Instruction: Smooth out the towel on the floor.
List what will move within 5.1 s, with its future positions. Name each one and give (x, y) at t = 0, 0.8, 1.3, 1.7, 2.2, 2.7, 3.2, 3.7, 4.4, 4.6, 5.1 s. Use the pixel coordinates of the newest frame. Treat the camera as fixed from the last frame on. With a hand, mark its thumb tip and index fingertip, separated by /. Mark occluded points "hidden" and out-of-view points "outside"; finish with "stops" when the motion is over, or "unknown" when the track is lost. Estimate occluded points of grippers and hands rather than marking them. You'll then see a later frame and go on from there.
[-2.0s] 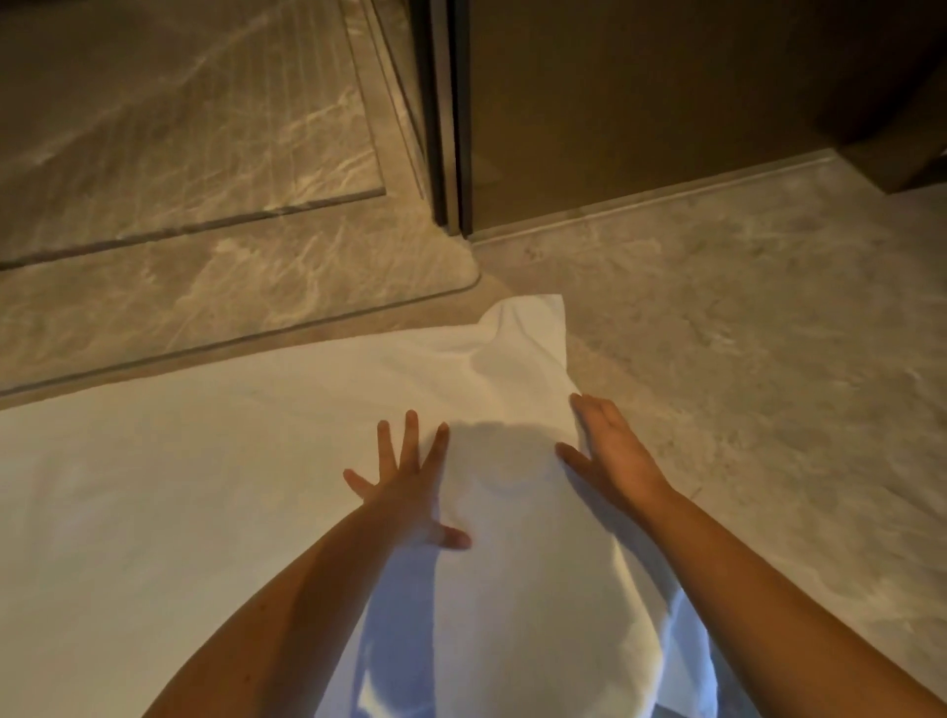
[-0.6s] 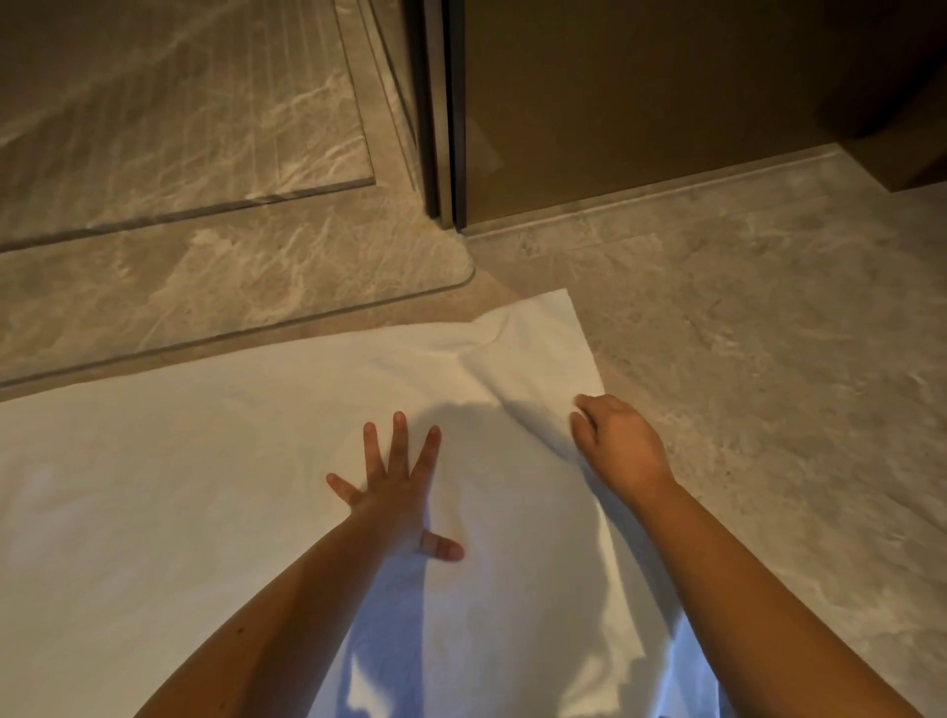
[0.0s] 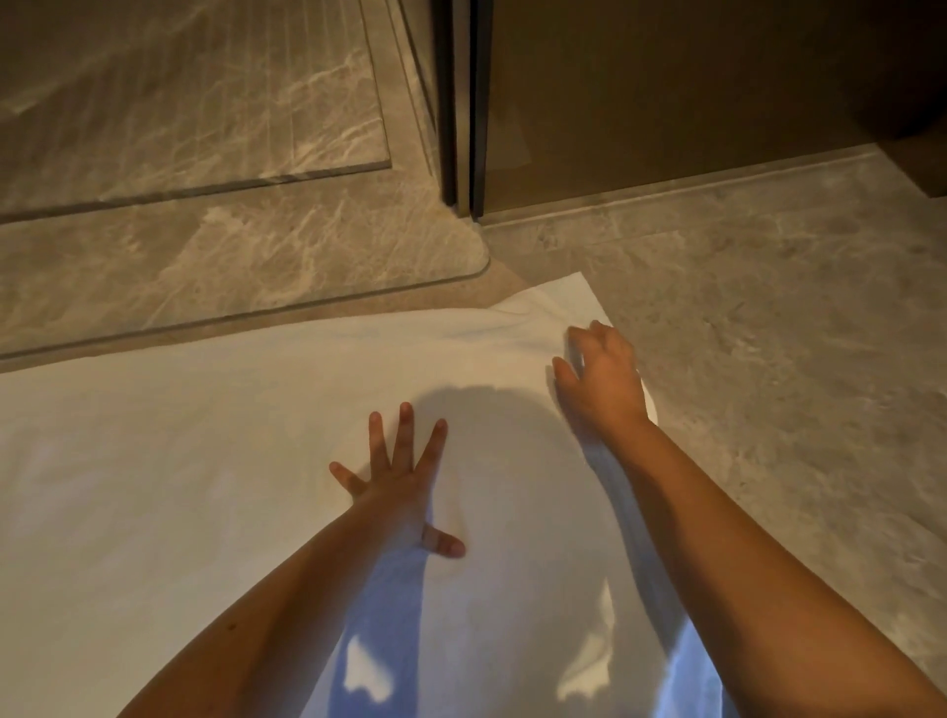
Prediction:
white towel: (289, 511) (297, 508) (299, 496) (288, 510) (299, 551) (334, 547) (345, 538) (299, 559) (312, 576) (292, 581) (256, 565)
left hand: (464, 558)/(430, 421) (461, 558)/(433, 415) (461, 557)/(432, 418) (460, 553)/(437, 414) (512, 558)/(510, 503) (653, 717)/(651, 670) (637, 705)/(643, 673) (587, 660)/(593, 609) (110, 692)/(82, 611) outside/(90, 594) outside/(43, 596)
right hand: (558, 358)/(572, 331) (580, 335)/(579, 337) (536, 343)/(557, 297) (547, 403)/(555, 357) (661, 604)/(662, 557) (696, 716)/(723, 658) (750, 717)/(745, 671) (666, 653)/(669, 600) (373, 576)/(374, 481) (411, 603)/(460, 478) (394, 591)/(415, 479)

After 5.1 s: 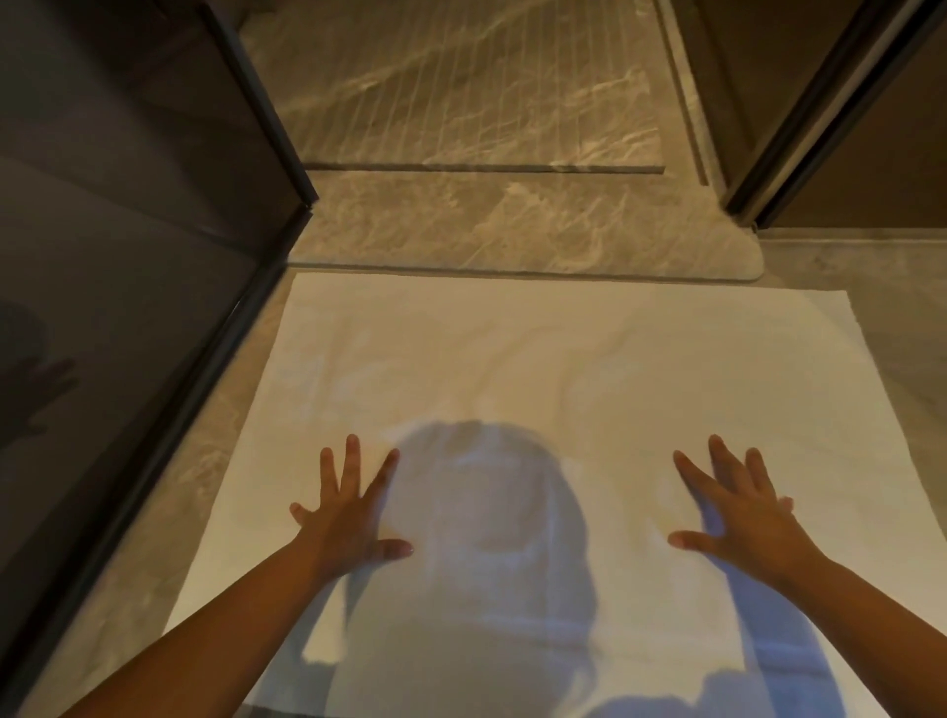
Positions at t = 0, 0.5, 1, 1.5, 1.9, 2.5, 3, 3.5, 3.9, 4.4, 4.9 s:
white towel: (559, 474) (516, 471) (511, 471) (510, 474) (510, 474) (513, 481) (514, 474) (486, 444) (479, 440) (491, 450) (513, 456)
left hand: (428, 551)/(383, 450) (362, 536)/(346, 439) (401, 556)/(381, 443) (404, 557)/(382, 436) (404, 560)/(389, 444) (410, 565)/(378, 444) (370, 435)/(359, 385) (347, 404)/(333, 370) (350, 410)/(334, 367) (350, 411)/(335, 372) (351, 404)/(329, 361)
right hand: (666, 535)/(693, 445) (612, 513)/(627, 431) (692, 535)/(716, 450) (697, 543)/(728, 452) (700, 544)/(725, 455) (708, 552)/(744, 461) (523, 446)/(538, 387) (368, 397)/(374, 348) (450, 344)/(462, 305) (482, 395)/(489, 354) (602, 394)/(614, 346)

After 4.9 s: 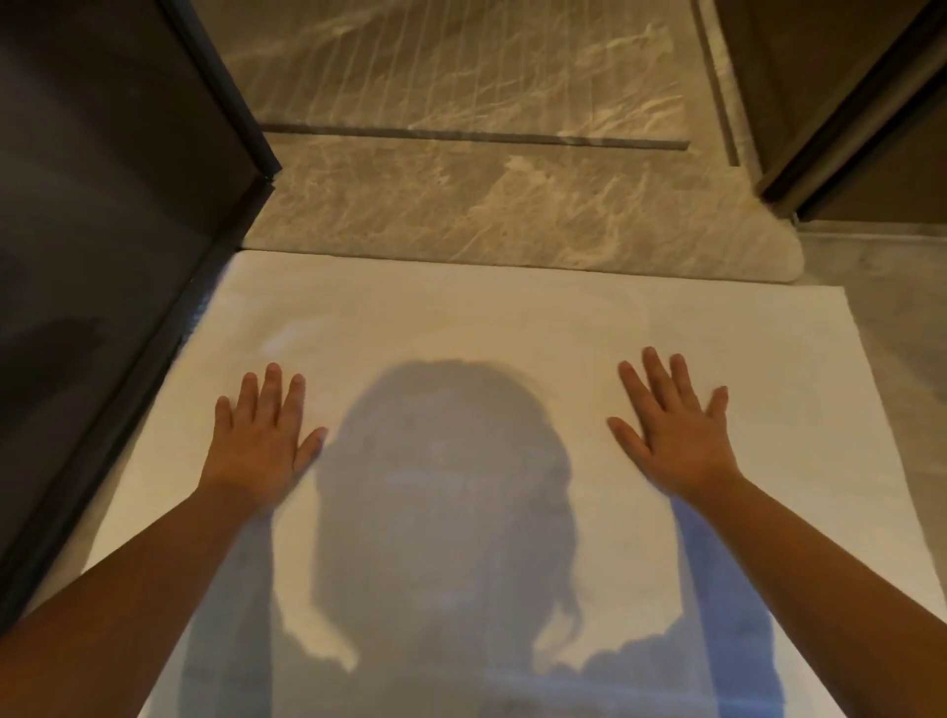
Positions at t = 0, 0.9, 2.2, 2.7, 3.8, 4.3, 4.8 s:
white towel: (511, 489) (544, 458) (545, 458) (532, 500) (511, 522) (528, 530) (536, 520)
left hand: (319, 424)/(292, 371) (584, 413)/(570, 363) (587, 410)/(568, 360) (612, 480)/(587, 432) (715, 672)/(711, 588) (532, 656)/(511, 585) (418, 534)/(401, 475)
right hand: (615, 416)/(630, 359) (589, 352)/(591, 310) (752, 413)/(765, 366) (749, 418)/(763, 368) outside/(822, 636) (631, 606)/(629, 528) (482, 490)/(496, 429)

